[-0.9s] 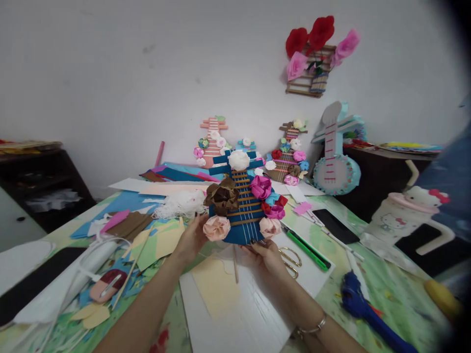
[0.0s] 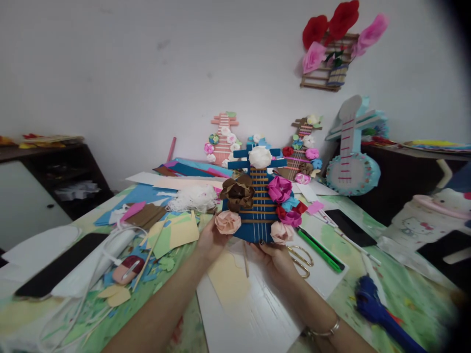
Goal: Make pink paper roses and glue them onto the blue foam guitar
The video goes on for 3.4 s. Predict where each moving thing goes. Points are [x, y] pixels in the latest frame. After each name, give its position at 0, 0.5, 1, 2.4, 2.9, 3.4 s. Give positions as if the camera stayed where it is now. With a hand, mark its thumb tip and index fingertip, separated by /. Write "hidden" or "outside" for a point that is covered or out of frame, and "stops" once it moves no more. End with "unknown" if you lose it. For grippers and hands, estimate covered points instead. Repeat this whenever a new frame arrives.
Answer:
blue foam guitar with paper roses: [258, 199] [249, 199] [249, 200] [243, 196] stops
left hand: [219, 214]/[226, 212] [216, 214]/[220, 218] [211, 213]/[220, 213] [229, 228]/[226, 218] stops

